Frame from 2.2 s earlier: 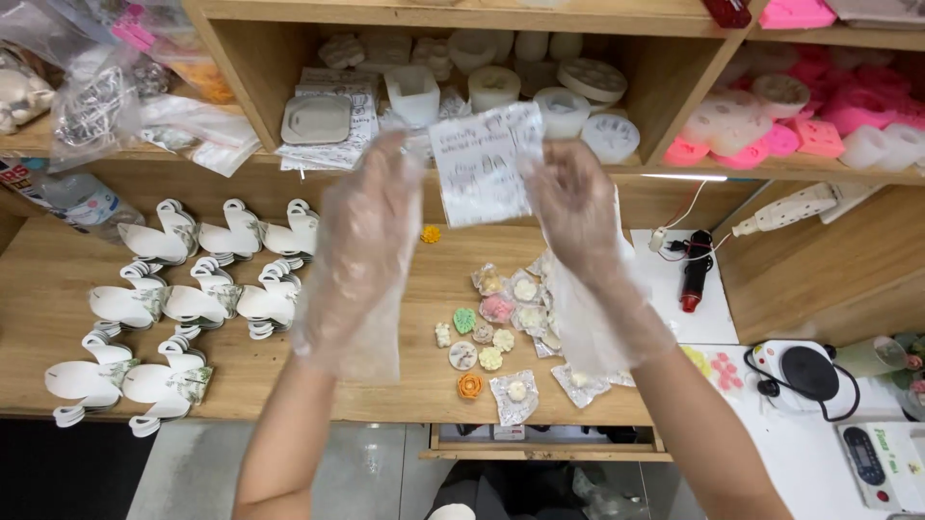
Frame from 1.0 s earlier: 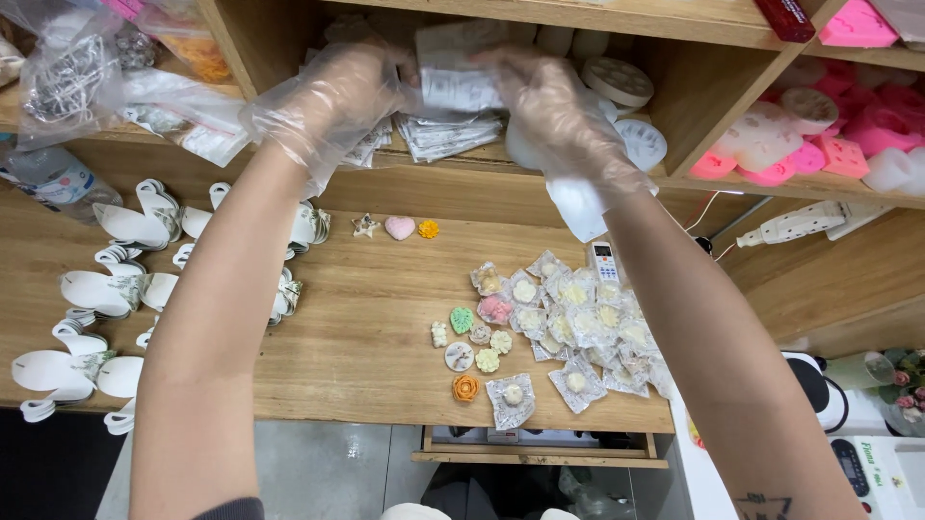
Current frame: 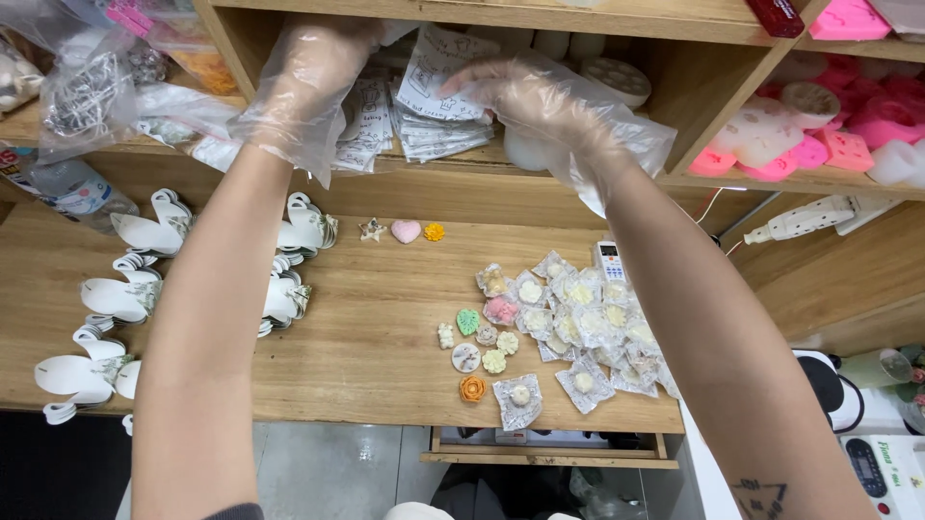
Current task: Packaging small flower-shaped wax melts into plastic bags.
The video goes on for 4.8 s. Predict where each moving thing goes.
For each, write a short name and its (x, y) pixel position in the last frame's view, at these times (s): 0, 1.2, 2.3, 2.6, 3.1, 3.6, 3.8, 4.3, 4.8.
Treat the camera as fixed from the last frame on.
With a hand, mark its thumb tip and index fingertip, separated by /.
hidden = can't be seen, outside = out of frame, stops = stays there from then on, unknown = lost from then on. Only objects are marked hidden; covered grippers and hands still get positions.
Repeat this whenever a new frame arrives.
doodle-printed plastic bag: (517, 400) (517, 400) (529, 406) (570, 385) (611, 410) (640, 430) (669, 486) (657, 498) (649, 482)
small round cream wax melt: (520, 394) (520, 394) (529, 397) (572, 375) hidden hidden hidden hidden hidden
left hand: (376, 32)/(361, 19) (440, 166)/(435, 145) (501, 416)/(489, 414) (511, 394)/(498, 388) (577, 398)/(574, 359) (617, 445)/(580, 382) (613, 478)/(607, 427) (626, 478)/(626, 457) (627, 477)/(625, 458)
right hand: (461, 89)/(444, 95) (600, 172)/(608, 139) (549, 413)/(543, 410) (586, 400)/(585, 389) (585, 480)/(610, 469) (691, 443)/(682, 435) (705, 446)/(701, 436) (679, 450)/(677, 442) (648, 481)/(658, 469)

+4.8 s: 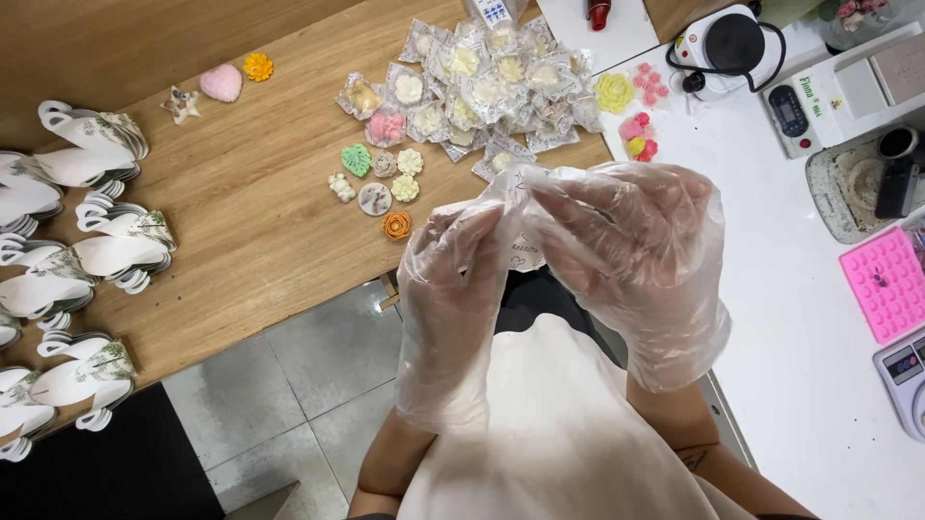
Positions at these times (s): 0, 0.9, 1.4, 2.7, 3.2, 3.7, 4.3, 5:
doodle-printed plastic bag: (520, 224) (561, 243) (550, 262) (478, 198) (490, 207) (479, 228) (455, 216) (371, 244)
small round cream wax melt: hidden hidden hidden (463, 188) (483, 197) (461, 223) (484, 232) (466, 242)
left hand: (510, 227)/(500, 210) (533, 276)/(537, 246) (540, 262)/(546, 245) (415, 182)/(466, 123) (437, 212)/(461, 125) (478, 282)/(421, 166) (472, 250)/(422, 156) (331, 222)/(354, 205)
right hand: (528, 221)/(528, 205) (532, 280)/(617, 213) (570, 247)/(579, 226) (601, 262)/(609, 283) (521, 285)/(528, 262) (534, 263)/(523, 224) (466, 265)/(492, 189) (458, 265)/(464, 224)

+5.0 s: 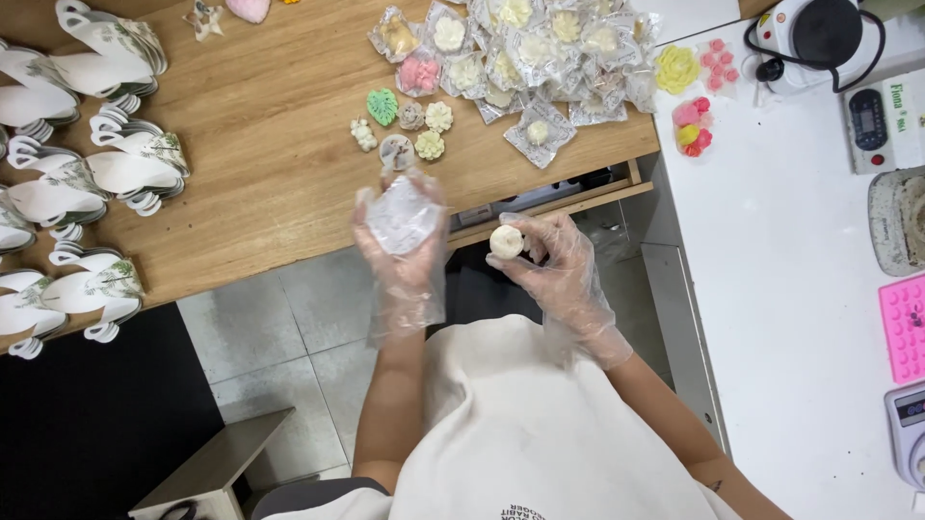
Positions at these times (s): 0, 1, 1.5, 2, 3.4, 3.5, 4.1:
doodle-printed plastic bag: (402, 218) (379, 247) (505, 242) (580, 203) (575, 261) (582, 264) (565, 244)
small round cream wax melt: (506, 241) (446, 155) stops
left hand: (362, 198)/(389, 179) (340, 233)/(363, 210) (476, 205)/(510, 206) (503, 210)/(537, 204) (540, 231)/(548, 224) (555, 243)/(560, 228) (554, 226)/(554, 178)
right hand: (493, 263)/(506, 220) (446, 189)/(466, 132) (548, 262)/(567, 206) (615, 189)/(601, 176) (619, 227)/(614, 220) (639, 234)/(626, 223) (579, 232)/(587, 221)

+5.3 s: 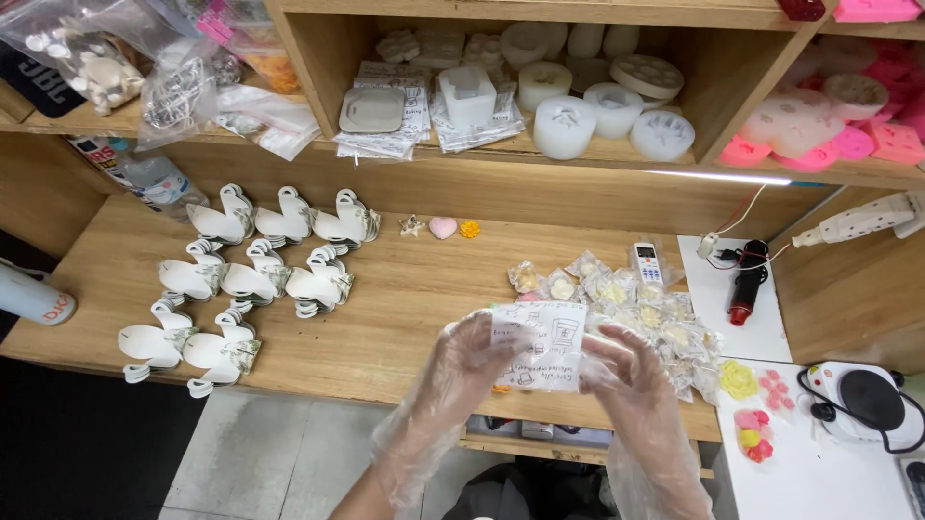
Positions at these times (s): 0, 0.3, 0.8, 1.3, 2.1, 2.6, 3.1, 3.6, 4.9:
doodle-printed plastic bag: (538, 345) (531, 244) (466, 81) (449, 84) (438, 76) (406, 97) (411, 115) (425, 123) hidden
grey square tray: (371, 110) (371, 110) (371, 110) (379, 91) (380, 77) (372, 67) (379, 57) hidden hidden
bagged cream wax melt: (614, 379) (614, 379) (614, 379) (614, 379) (614, 379) (614, 379) (614, 379) (614, 379) (591, 416)
left hand: (517, 345)/(520, 328) (475, 249)/(487, 229) (363, 111)/(376, 106) (369, 115)/(369, 117) (369, 107)/(368, 89) (378, 110)/(362, 82) (374, 109)/(376, 83) (396, 140)/(401, 132) (591, 387)/(610, 397)
right hand: (588, 375)/(606, 331) (573, 259)/(595, 245) (496, 62)/(518, 54) (483, 47)/(491, 63) (476, 61)/(482, 68) (429, 66)/(436, 69) (418, 78)/(421, 82) (515, 147)/(518, 113) (619, 450)/(620, 427)

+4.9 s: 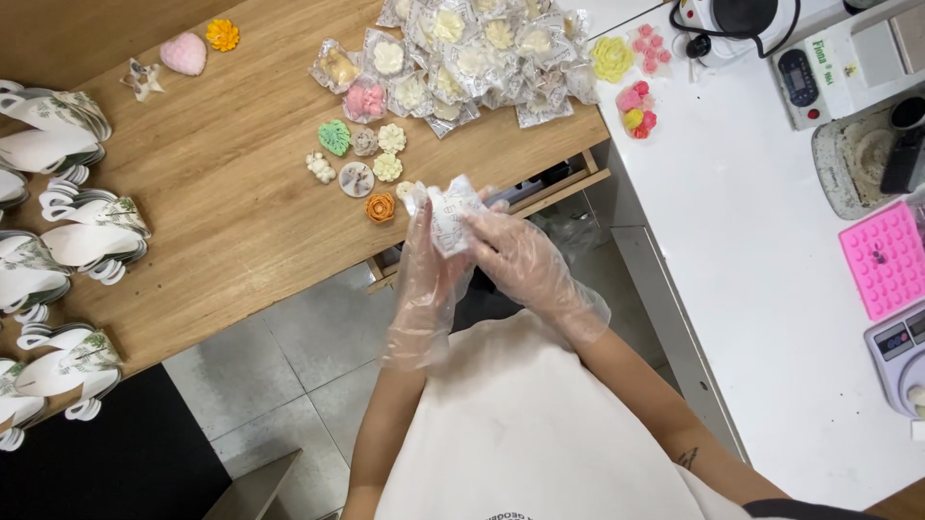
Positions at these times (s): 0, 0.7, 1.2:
bagged cream wax melt: (451, 217) (503, 293) (496, 290)
left hand: (425, 200)/(462, 185) (507, 313)/(508, 248) (492, 323)/(476, 222)
right hand: (484, 248)/(472, 230) (499, 262)/(490, 240) (492, 264)/(500, 228)

